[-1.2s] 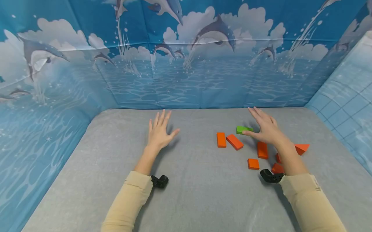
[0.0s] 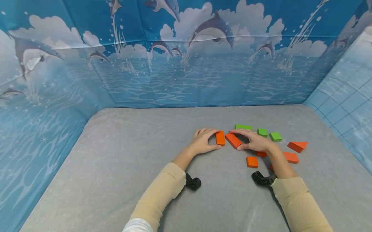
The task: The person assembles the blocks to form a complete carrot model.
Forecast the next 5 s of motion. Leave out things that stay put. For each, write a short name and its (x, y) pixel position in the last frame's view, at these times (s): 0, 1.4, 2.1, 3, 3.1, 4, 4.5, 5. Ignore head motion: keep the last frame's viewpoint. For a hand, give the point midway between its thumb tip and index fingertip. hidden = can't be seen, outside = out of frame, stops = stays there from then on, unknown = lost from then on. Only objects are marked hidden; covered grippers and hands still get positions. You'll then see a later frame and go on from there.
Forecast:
orange rectangular block: (220, 139) (199, 143) stops
red-orange rectangular block: (234, 140) hidden (229, 141) (206, 142) stops
orange rectangular block: (262, 153) (262, 153) (262, 153) (262, 153) (262, 153) (262, 153) (260, 146) (260, 146)
left hand: (226, 138) (204, 143) stops

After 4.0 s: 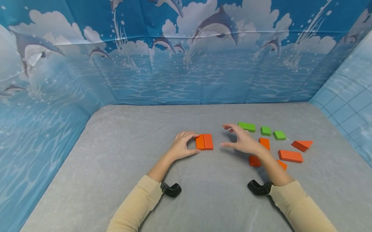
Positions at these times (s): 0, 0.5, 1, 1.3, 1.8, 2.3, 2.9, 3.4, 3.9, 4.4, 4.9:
orange rectangular block: (264, 144) (265, 146) (264, 146) (260, 145) (227, 141) (217, 140) stops
orange square block: (255, 162) (255, 162) (255, 162) (255, 162) (255, 162) (255, 162) (255, 162) (255, 162) (255, 160) (255, 159) (230, 151)
right hand: (228, 136) (269, 144) (271, 147) (267, 144) (233, 141) (223, 141) (222, 141) (234, 138) (257, 159) (259, 162) (235, 153)

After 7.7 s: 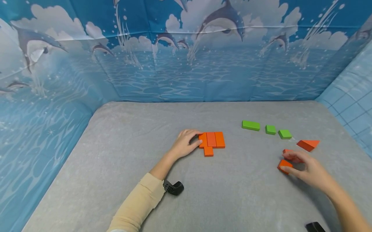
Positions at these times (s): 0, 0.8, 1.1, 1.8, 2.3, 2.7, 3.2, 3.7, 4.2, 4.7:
orange square block: (285, 166) (283, 164) (263, 154) (221, 150) (217, 150) stops
right hand: (287, 162) (288, 166) (268, 156) (228, 151) (223, 152) (223, 153) (231, 148) (281, 149) (301, 158) (302, 157)

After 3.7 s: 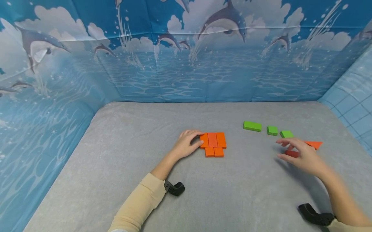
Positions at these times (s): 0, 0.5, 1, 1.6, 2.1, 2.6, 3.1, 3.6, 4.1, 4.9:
red-orange rectangular block: (293, 155) (293, 155) (298, 157) (268, 152) (226, 158) (215, 160) stops
right hand: (283, 150) (303, 160) (305, 158) (276, 154) (234, 158) (223, 162) (223, 162) (223, 162) (243, 146) (311, 146)

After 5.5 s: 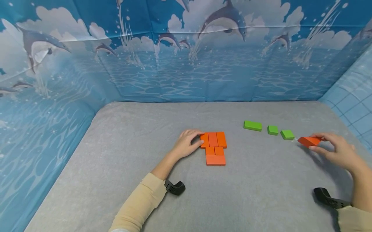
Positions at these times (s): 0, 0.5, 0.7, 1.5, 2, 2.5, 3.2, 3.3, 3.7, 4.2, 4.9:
orange triangular block: (309, 142) (260, 140) (239, 148) (216, 166) stops
long green block: (253, 126) (253, 126) (253, 126) (253, 126) (253, 126) (253, 126) (253, 126) (253, 126) (253, 126) (253, 125) (240, 121)
right hand: (314, 142) (266, 143) (246, 152) (221, 169) (220, 169) (220, 170) (221, 170) (221, 170) (239, 139) (260, 125) (248, 122)

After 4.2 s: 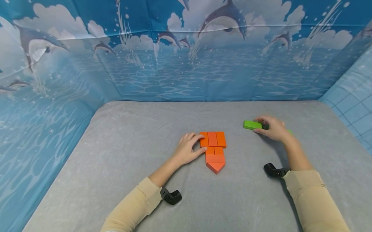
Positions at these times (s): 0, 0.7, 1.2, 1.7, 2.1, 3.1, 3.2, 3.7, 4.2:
long green block: (252, 125) (240, 120) (216, 122) (212, 125) (211, 127) stops
right hand: (260, 125) (248, 122) (224, 123) (220, 124) (219, 125) (220, 126) (223, 122) (269, 121) (277, 129)

